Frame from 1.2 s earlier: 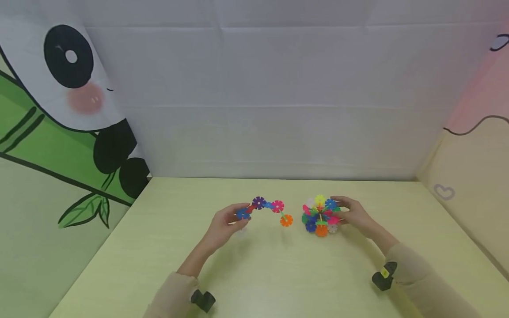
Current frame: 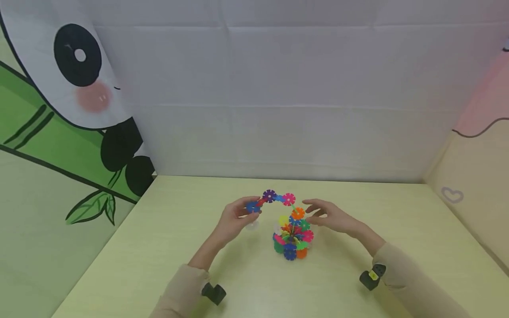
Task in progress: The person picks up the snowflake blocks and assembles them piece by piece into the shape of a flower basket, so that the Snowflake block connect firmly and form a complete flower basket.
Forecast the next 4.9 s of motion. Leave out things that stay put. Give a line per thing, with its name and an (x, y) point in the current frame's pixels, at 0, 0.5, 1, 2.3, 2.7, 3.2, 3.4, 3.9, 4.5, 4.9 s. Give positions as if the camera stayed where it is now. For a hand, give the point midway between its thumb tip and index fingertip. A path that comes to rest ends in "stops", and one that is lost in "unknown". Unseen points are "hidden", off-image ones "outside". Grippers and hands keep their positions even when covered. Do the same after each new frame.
arched snowflake block handle: (270, 196) (287, 190) (291, 197) (303, 206) (306, 201) (307, 202) (306, 202) (302, 209) (301, 210) (303, 202)
left hand: (253, 206) (259, 211) (262, 220) (267, 218) (271, 211) (275, 209) (276, 210) (275, 211) (274, 211) (270, 212)
right hand: (296, 213) (304, 214) (309, 220) (316, 231) (317, 230) (318, 232) (317, 233) (310, 244) (308, 246) (314, 230)

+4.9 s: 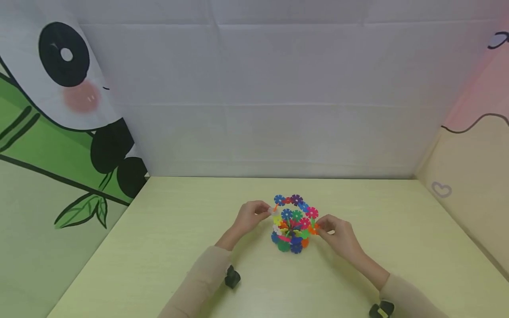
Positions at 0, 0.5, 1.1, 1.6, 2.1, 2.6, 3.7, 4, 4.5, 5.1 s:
arched snowflake block handle: (297, 201) (294, 202) (293, 200) (292, 200) (295, 200) (291, 193) (287, 177) stops
multicolored snowflake block basket body: (291, 233) (292, 231) (291, 229) (291, 229) (292, 229) (289, 220) (287, 213) stops
right hand: (308, 228) (308, 226) (305, 221) (305, 222) (290, 233) (281, 230) (280, 212) stops

